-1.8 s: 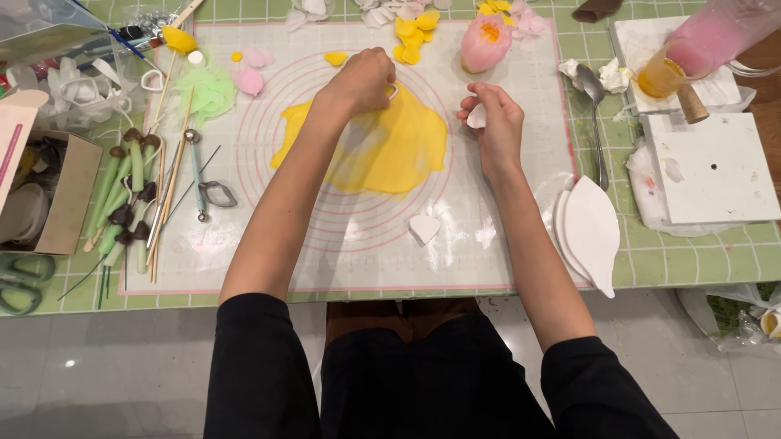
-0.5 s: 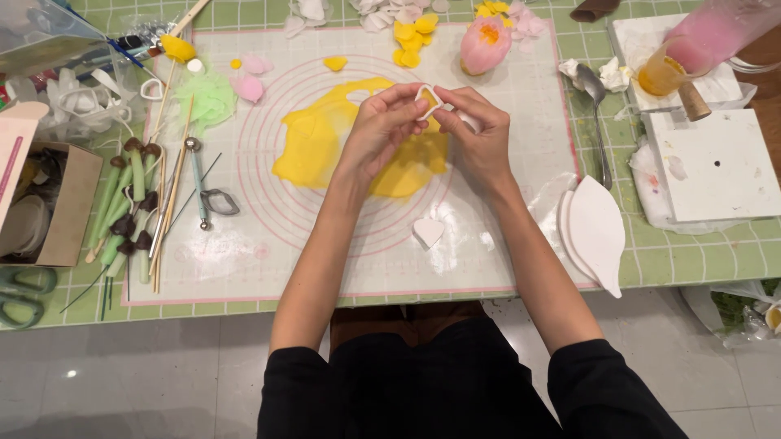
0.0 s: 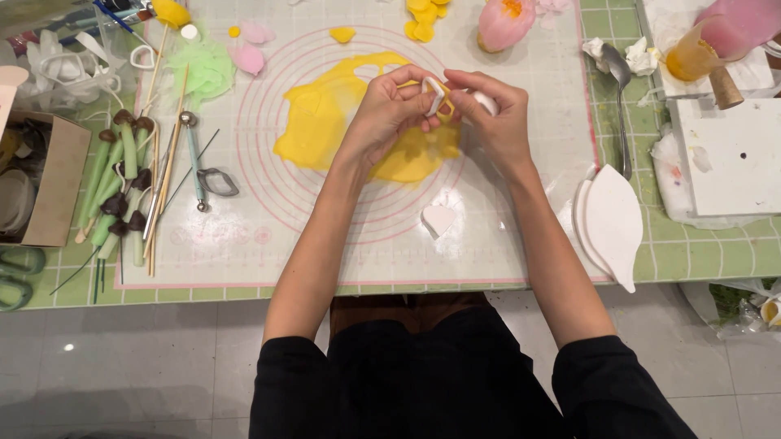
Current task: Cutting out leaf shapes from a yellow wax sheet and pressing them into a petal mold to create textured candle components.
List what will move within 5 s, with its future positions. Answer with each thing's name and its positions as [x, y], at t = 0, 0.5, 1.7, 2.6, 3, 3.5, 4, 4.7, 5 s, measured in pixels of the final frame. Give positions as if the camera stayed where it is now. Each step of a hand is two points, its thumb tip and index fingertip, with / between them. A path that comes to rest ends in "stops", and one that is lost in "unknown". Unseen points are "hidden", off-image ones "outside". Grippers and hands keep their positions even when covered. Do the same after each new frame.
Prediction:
white petal-shaped outline cutter: [434, 96] [428, 84] [468, 196] stops
white concave petal mold half: [484, 102] [486, 106] [463, 98] [442, 104] [441, 107] [443, 105] [484, 82] [460, 93] [459, 99]
white convex petal mold half: [438, 219] [438, 219] [438, 219] [438, 219] [438, 219] [438, 219] [438, 219] [435, 89] [446, 98]
yellow wax petal: [444, 100] [447, 83] [443, 96] [441, 107] [440, 109] [443, 106] [484, 80] [458, 93] hidden
left hand: [435, 94]/[437, 85] [424, 74]/[434, 61] [436, 95]/[435, 92] [442, 100]/[429, 97] [442, 97]/[427, 87] [438, 93]/[425, 93] [447, 236]/[444, 203] [449, 115]/[442, 71] [445, 119]/[451, 81]
right hand: [449, 100]/[444, 77] [458, 90]/[452, 95] [482, 76]/[461, 60] [459, 84]/[425, 79] [458, 85]/[427, 83] [461, 85]/[427, 83] [512, 67]/[484, 56] [484, 71]/[449, 68] [478, 72]/[439, 72]

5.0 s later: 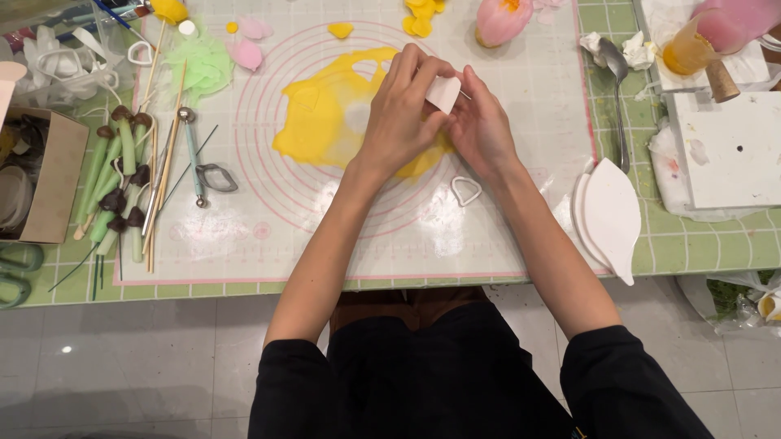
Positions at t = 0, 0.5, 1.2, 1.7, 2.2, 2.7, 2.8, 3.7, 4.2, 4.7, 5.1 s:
white concave petal mold half: [455, 95] [450, 90] [450, 91] [447, 95] [446, 95] [460, 79] [466, 78] [463, 75] [485, 58] [468, 86] [459, 97]
white convex petal mold half: [443, 93] [447, 88] [450, 86] [447, 90] [446, 90] [460, 74] [466, 74] [445, 73] [458, 216] stops
yellow wax petal: hidden hidden hidden hidden hidden hidden hidden [460, 77] [484, 57] [465, 85] [453, 97]
left hand: [441, 114]/[447, 76] [455, 117]/[449, 59] [440, 88]/[446, 77] [439, 89]/[442, 83] [438, 89]/[443, 85] [451, 75]/[439, 43] [458, 89]/[433, 36] [450, 94]/[440, 61] [445, 235]/[461, 204] [431, 78]/[429, 68] [450, 101]/[445, 84]
right hand: [474, 68]/[435, 68] [451, 81]/[433, 66] [451, 90]/[442, 72] [450, 93]/[441, 76] [450, 93]/[440, 77] [462, 75]/[455, 52] [471, 71]/[464, 50] [471, 71]/[452, 54] [519, 55]/[482, 46] [493, 79]/[464, 65] [478, 90]/[460, 84]

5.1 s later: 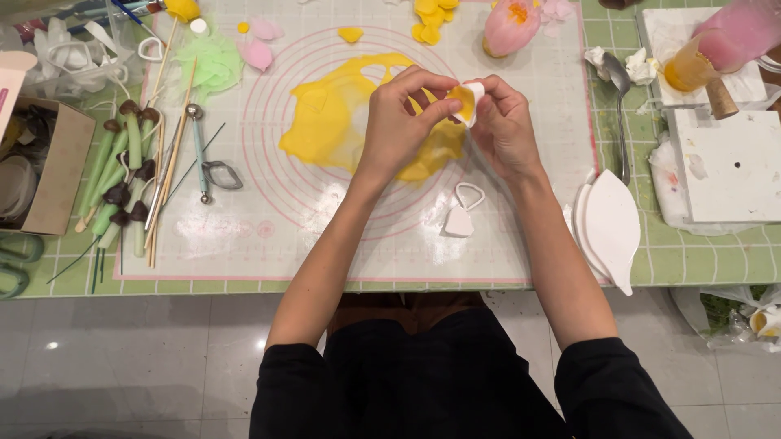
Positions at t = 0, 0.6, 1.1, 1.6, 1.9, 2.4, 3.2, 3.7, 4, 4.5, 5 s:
white concave petal mold half: [467, 102] [466, 104] [461, 98] [464, 98] [463, 98] [464, 97] [470, 115] [490, 112] [489, 109] [478, 124] [484, 118]
yellow wax petal: [461, 102] [460, 103] [454, 100] [457, 99] [457, 99] [455, 98] [455, 86] [458, 87] [484, 73] [454, 101] [442, 95]
left hand: [458, 105]/[454, 89] [454, 100]/[445, 93] [447, 93]/[439, 84] [448, 91]/[441, 84] [446, 87]/[437, 88] [455, 97]/[440, 90] [448, 88]/[436, 90] [437, 78]/[436, 81] [445, 139]/[451, 135] [456, 104]/[456, 99] [441, 91]/[441, 90]
right hand: [487, 96]/[469, 89] [482, 97]/[463, 86] [468, 105]/[453, 74] [474, 103]/[460, 75] [471, 103]/[456, 74] [473, 101]/[457, 75] [480, 89]/[471, 89] [460, 93]/[456, 98] [492, 81]/[482, 87] [456, 109]/[450, 120] [446, 106]/[442, 103]

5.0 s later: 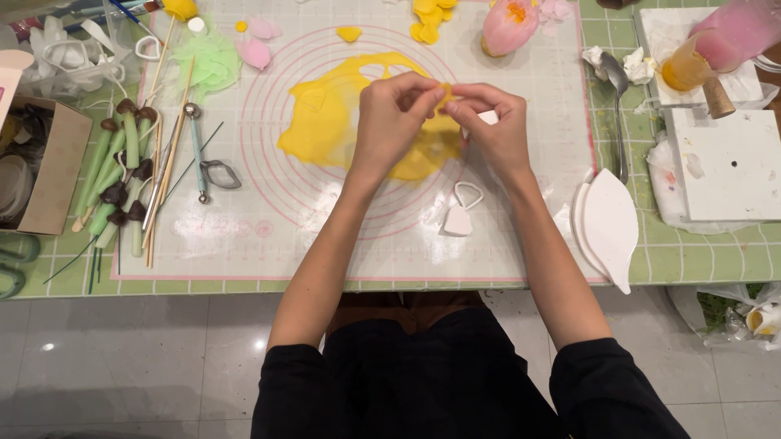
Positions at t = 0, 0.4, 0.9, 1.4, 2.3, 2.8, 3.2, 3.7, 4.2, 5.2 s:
white petal-shaped outline cutter: [469, 195] [469, 195] [469, 195] [469, 195] [469, 195] [407, 124] [357, 66] stops
white concave petal mold half: [484, 119] [482, 122] [481, 118] [481, 121] [532, 104] [530, 102] [530, 102] [529, 104] [524, 106] [521, 105]
yellow wax petal: [443, 96] [437, 93] [437, 92] [434, 90] [341, 39] stops
left hand: [442, 93]/[442, 91] [432, 86]/[436, 90] [432, 85]/[434, 91] [430, 84]/[430, 89] [454, 141]/[447, 128] [485, 192]/[486, 167] [366, 74]/[356, 58] [365, 75]/[351, 56] [368, 89]/[364, 66] [362, 81]/[357, 67]
right hand: [446, 107]/[443, 104] [449, 104]/[449, 93] [446, 104]/[451, 89] [447, 102]/[448, 92] [560, 60]/[531, 64] [563, 58]/[528, 61] [563, 59]/[528, 63] [557, 59]/[526, 64] [552, 62]/[522, 67] [545, 62]/[516, 67]

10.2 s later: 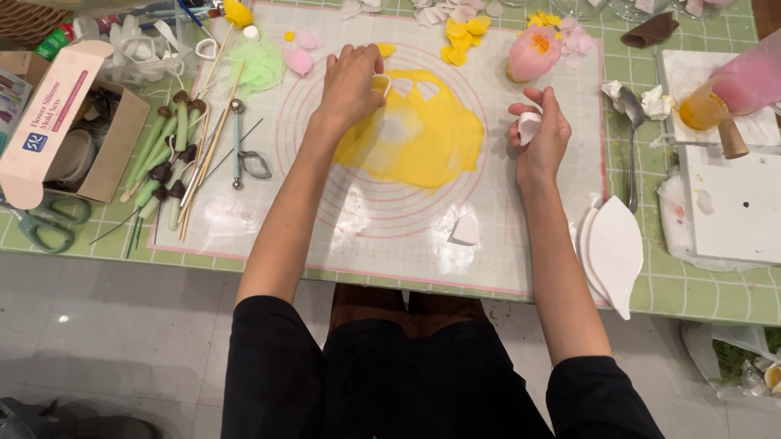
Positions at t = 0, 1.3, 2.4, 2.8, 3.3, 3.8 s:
white petal-shaped outline cutter: [381, 85] [357, 134] stops
left hand: [379, 101]/[377, 71] [369, 80]/[368, 77] [366, 75]/[364, 75] [365, 75]/[362, 75] [363, 72]/[361, 72] [363, 68]/[360, 70]

